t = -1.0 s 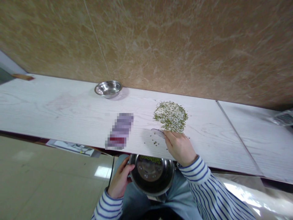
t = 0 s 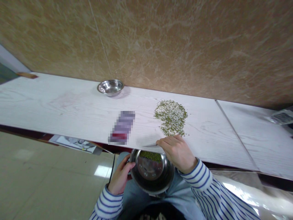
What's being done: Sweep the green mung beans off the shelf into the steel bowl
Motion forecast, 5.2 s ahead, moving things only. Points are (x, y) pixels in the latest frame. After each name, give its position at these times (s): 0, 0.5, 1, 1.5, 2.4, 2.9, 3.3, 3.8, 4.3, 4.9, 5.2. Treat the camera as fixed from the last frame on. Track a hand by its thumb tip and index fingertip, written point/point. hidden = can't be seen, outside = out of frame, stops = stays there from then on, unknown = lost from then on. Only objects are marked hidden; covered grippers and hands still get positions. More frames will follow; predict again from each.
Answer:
large steel bowl: (152, 170) (157, 173) (157, 174) (155, 175) (157, 187) (160, 176) (156, 182) (154, 177) (150, 172) (148, 168) (148, 166)
small metal knife: (153, 145) (168, 142) (158, 147) (159, 151) (190, 142) (173, 136) (175, 129) (176, 128) (180, 128) (188, 121) (179, 122)
left hand: (135, 162)/(134, 155) (140, 164)/(140, 156) (140, 167)/(139, 158) (138, 168)/(138, 159) (135, 174)/(137, 165) (141, 166)/(141, 159) (131, 176)/(133, 168) (129, 166)/(132, 158) (126, 162)/(129, 152) (125, 160)/(126, 152) (126, 159)/(127, 150)
right hand: (162, 144)/(157, 144) (175, 144)/(172, 142) (165, 152)/(161, 147) (167, 156)/(163, 152) (198, 148)/(193, 143) (180, 138)/(176, 137) (181, 132)/(177, 130) (183, 131)/(180, 129) (186, 132)/(182, 129) (193, 125)/(189, 122) (185, 126)/(182, 124)

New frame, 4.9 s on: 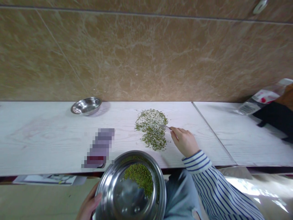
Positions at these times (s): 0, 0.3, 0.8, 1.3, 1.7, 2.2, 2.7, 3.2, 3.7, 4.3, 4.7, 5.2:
large steel bowl: (131, 190) (132, 188) (132, 188) (133, 188) (132, 198) (138, 208) (140, 210) (138, 197) (145, 197) (148, 194) stops
small metal knife: (167, 128) (159, 131) (150, 123) (145, 124) (143, 131) (151, 136) (152, 137) (153, 140) (156, 141) (157, 146) (149, 144) (147, 144)
right hand: (172, 131)/(169, 129) (165, 134)/(162, 131) (155, 124)/(153, 123) (152, 125)/(150, 125) (150, 129)/(147, 129) (158, 136)/(155, 135) (158, 140)/(157, 138) (159, 143)/(157, 141) (162, 145)/(159, 143) (163, 150)/(159, 145) (155, 147)/(151, 144) (153, 149)/(149, 146)

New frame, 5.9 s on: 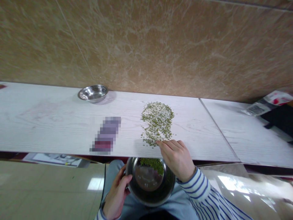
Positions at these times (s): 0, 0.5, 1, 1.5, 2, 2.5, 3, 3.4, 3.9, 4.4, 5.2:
small metal knife: (153, 141) (157, 143) (158, 142) (158, 144) (160, 145) (157, 143) (157, 146) (159, 148) (157, 148) stops
right hand: (161, 147)/(156, 142) (164, 149)/(159, 145) (166, 147)/(162, 143) (165, 150)/(160, 146) (167, 149)/(163, 145) (164, 149)/(159, 145) (165, 151)/(160, 147) (167, 153)/(162, 149) (164, 153)/(160, 150) stops

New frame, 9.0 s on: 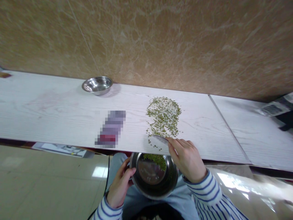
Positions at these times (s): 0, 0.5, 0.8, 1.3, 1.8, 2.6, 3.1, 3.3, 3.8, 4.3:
small metal knife: (163, 139) (158, 141) (159, 141) (157, 139) (158, 141) (159, 141) (160, 138) (163, 138) (161, 138) (161, 137)
right hand: (170, 144)/(166, 140) (166, 146)/(161, 142) (166, 145)/(161, 142) (163, 144)/(159, 141) (166, 145)/(161, 141) (166, 144)/(162, 140) (165, 143)/(162, 139) (170, 142)/(166, 139) (168, 143)/(164, 139) (167, 141)/(162, 137)

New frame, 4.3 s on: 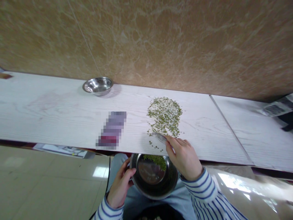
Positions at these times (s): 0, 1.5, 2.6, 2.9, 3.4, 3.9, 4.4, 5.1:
large steel bowl: (154, 174) (152, 174) (149, 172) (147, 172) (146, 172) (149, 173) (154, 175) (159, 177)
small metal knife: (162, 137) (159, 137) (154, 136) (152, 134) (148, 141) (147, 146) (157, 150) (159, 155)
left hand: (135, 167)/(133, 158) (133, 165)/(132, 156) (129, 165)/(128, 156) (128, 165)/(127, 156) (127, 165)/(127, 156) (129, 166)/(128, 157) (135, 167)/(134, 158) (141, 170)/(141, 160)
right hand: (168, 142)/(163, 138) (166, 141)/(161, 137) (161, 140)/(157, 136) (158, 137)/(154, 134) (157, 142)/(152, 140) (157, 145)/(151, 146) (168, 149)/(161, 150) (169, 158)/(163, 155)

